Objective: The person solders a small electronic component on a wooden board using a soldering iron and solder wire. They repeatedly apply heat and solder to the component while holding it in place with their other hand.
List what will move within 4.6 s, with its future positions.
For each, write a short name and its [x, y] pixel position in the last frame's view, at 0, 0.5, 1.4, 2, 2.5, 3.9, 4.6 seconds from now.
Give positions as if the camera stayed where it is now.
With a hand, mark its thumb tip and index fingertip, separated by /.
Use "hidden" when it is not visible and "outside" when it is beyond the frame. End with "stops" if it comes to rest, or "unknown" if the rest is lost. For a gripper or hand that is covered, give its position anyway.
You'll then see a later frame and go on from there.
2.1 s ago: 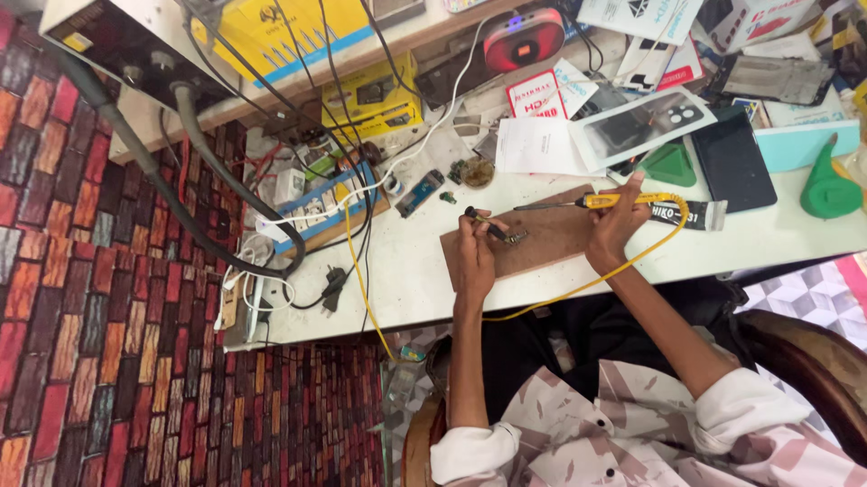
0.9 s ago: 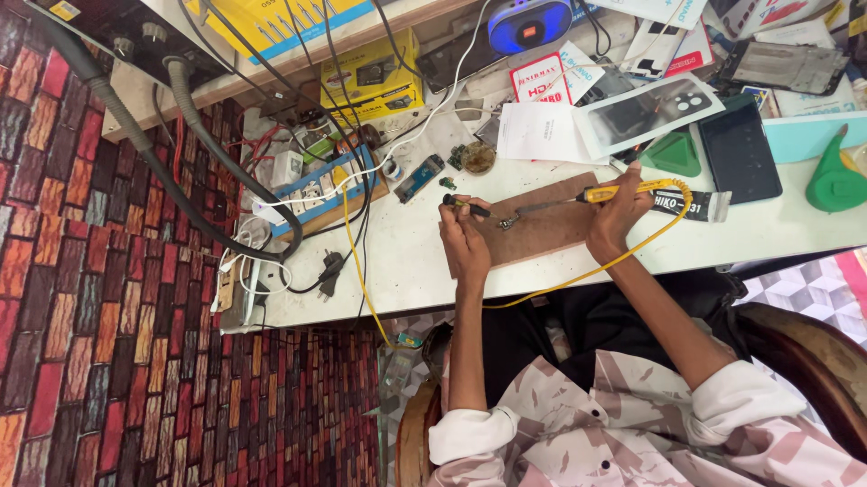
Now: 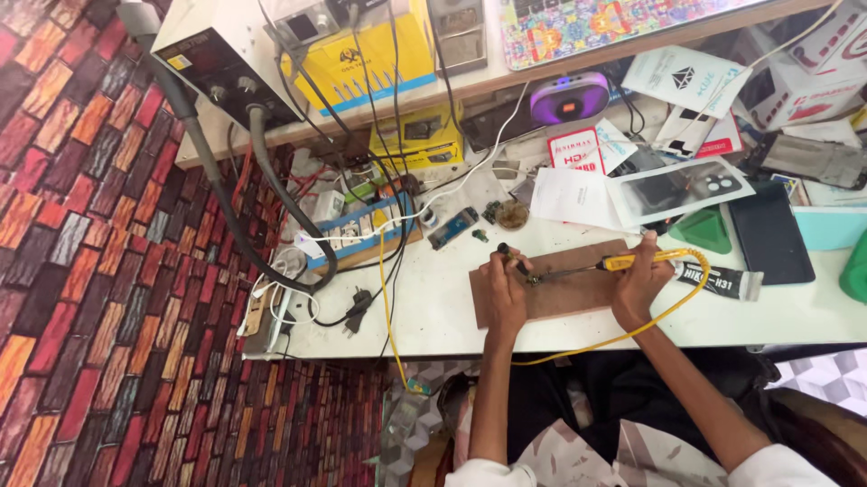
yellow soldering iron: [616, 262] [614, 262] [560, 251] [554, 258] [558, 256] [578, 225] [601, 218]
right hand: [652, 230]/[628, 254] [642, 236]/[630, 267] [532, 267]/[549, 263] [534, 276]/[548, 271] [529, 264]/[557, 263] [570, 225]/[574, 218] [607, 215]/[602, 214]

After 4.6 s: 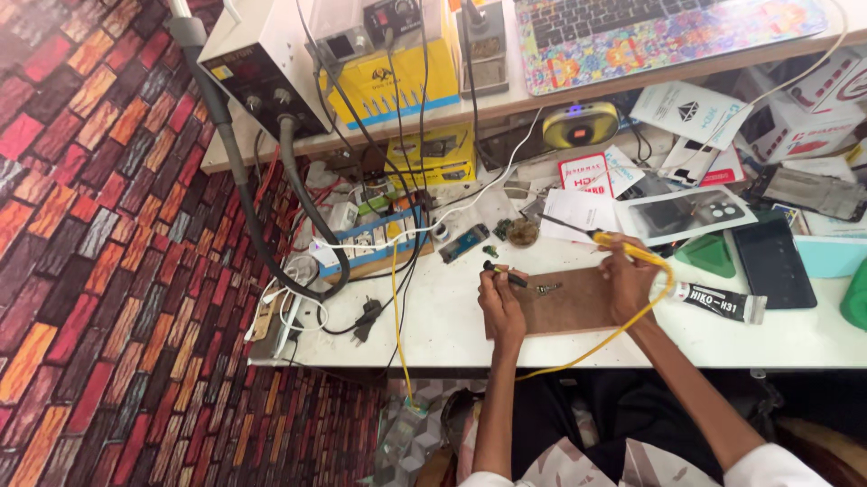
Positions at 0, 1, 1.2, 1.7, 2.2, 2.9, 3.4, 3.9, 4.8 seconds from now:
yellow soldering iron: [607, 241] [624, 284] [622, 284] [620, 285] [596, 279] [577, 269] [591, 273] [609, 234] [571, 245]
right hand: [613, 237]/[608, 236] [645, 264]/[637, 287] [644, 264]/[636, 287] [639, 268]/[638, 295] [592, 265]/[603, 282] [560, 256]/[583, 270] [581, 255]/[591, 273] [616, 228]/[613, 233] [575, 251]/[574, 238]

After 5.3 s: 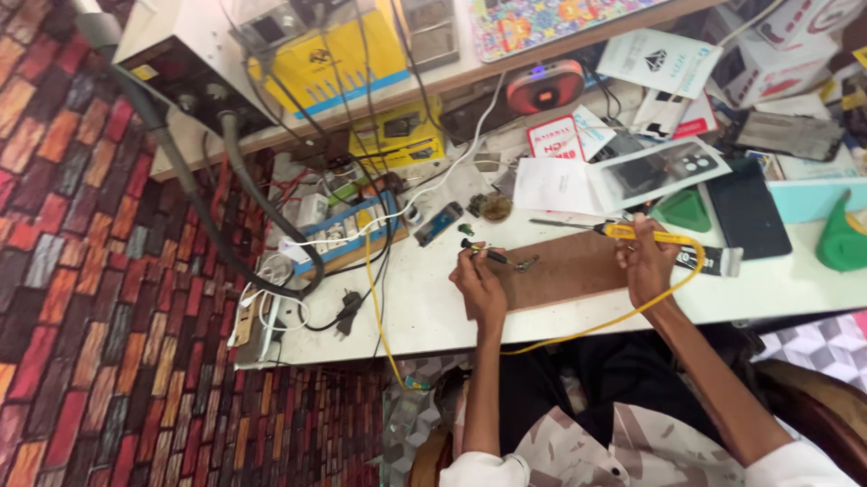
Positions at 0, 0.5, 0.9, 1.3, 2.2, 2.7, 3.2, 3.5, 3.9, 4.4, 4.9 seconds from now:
yellow soldering iron: [616, 231] [610, 248] [605, 251] [604, 247] stops
right hand: [643, 216]/[628, 228] [632, 227]/[628, 251] [629, 228]/[619, 251] [627, 224]/[617, 249] [627, 227]/[619, 253] [624, 227]/[613, 250] [628, 226]/[620, 250] [627, 225]/[622, 251] [625, 223]/[618, 248] stops

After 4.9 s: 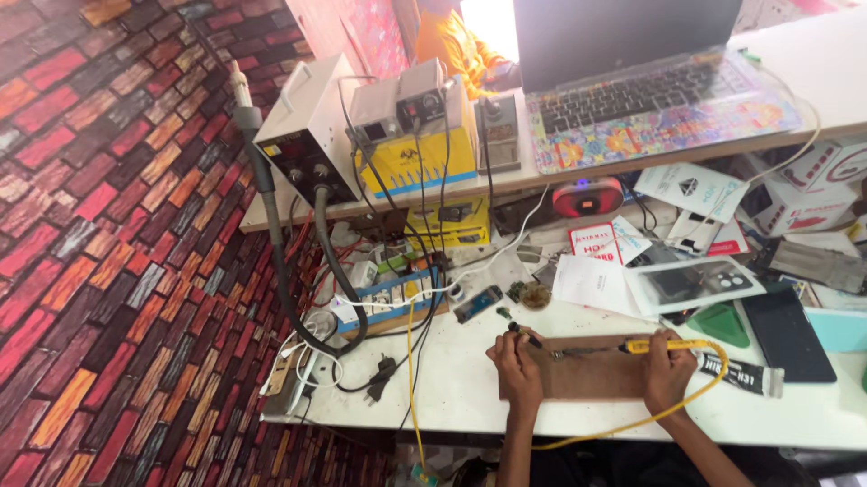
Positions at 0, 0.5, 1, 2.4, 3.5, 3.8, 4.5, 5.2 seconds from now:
yellow soldering iron: [635, 346] [635, 348] [641, 352] [636, 352] [639, 353] [643, 324] [597, 301] [596, 298]
small black screwdriver: [531, 340] [530, 340] [528, 343] [527, 341] [530, 339] [528, 340] [506, 333] [501, 344]
small circuit board component: [557, 354] [557, 354] [557, 354] [557, 354] [557, 354] [557, 354] [550, 347] [559, 395]
left hand: [521, 338]/[527, 335] [524, 339]/[533, 341] [517, 340]/[524, 337] [518, 340]/[523, 335] [520, 341]/[527, 331] [519, 342]/[527, 332] [498, 331]/[503, 325] [489, 343]/[495, 336]
right hand: [655, 331]/[649, 353] [657, 334]/[647, 353] [665, 335]/[656, 353] [658, 336]/[654, 362] [664, 337]/[660, 365] [667, 314]/[653, 328] [603, 300]/[599, 299] [601, 300]/[599, 295]

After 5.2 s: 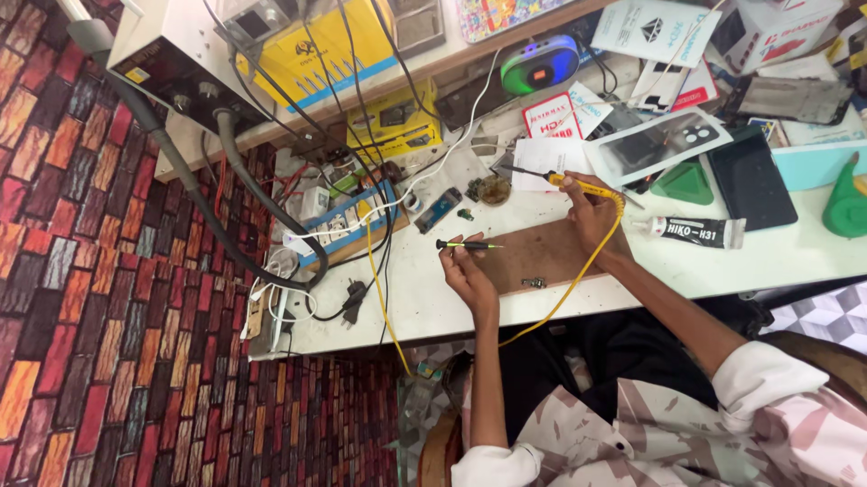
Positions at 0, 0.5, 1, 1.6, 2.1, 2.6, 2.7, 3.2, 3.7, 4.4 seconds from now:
small black screwdriver: [470, 245] [512, 265] [477, 246] [514, 246] [516, 264] [509, 261] [503, 255] [476, 254] [461, 253] [441, 251]
small circuit board component: [532, 283] [533, 281] [518, 240] [529, 240] [531, 257] stops
left hand: [458, 247]/[464, 238] [500, 262]/[506, 253] [482, 244]/[488, 254] [513, 246]/[512, 235] [518, 269]/[519, 250] [520, 260]/[511, 248] [514, 256]/[507, 246] [460, 247]/[470, 243] [436, 389]/[451, 350] [440, 249]/[457, 242]

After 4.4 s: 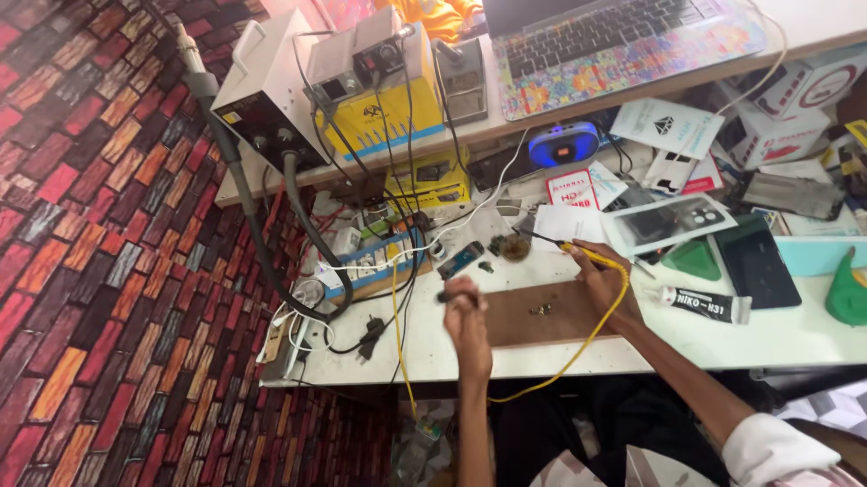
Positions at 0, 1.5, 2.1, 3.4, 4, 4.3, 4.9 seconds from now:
yellow soldering iron: [573, 249] [562, 257] [566, 256] [611, 261] [628, 261] [606, 261] [638, 263]
small black screwdriver: [461, 298] [506, 291] [505, 290] [509, 297] [515, 296] [514, 293] [514, 286]
left hand: [460, 295]/[476, 290] [493, 287]/[505, 285] [488, 283]/[502, 282] [491, 288]/[504, 286] [505, 289]/[520, 290] [495, 283]/[516, 286] [491, 276]/[509, 278]
right hand: [572, 254]/[572, 245] [562, 264]/[563, 254] [564, 262]/[566, 253] [618, 277]/[618, 258] [663, 262]/[639, 258] [630, 257]/[611, 254] [668, 252]/[650, 259]

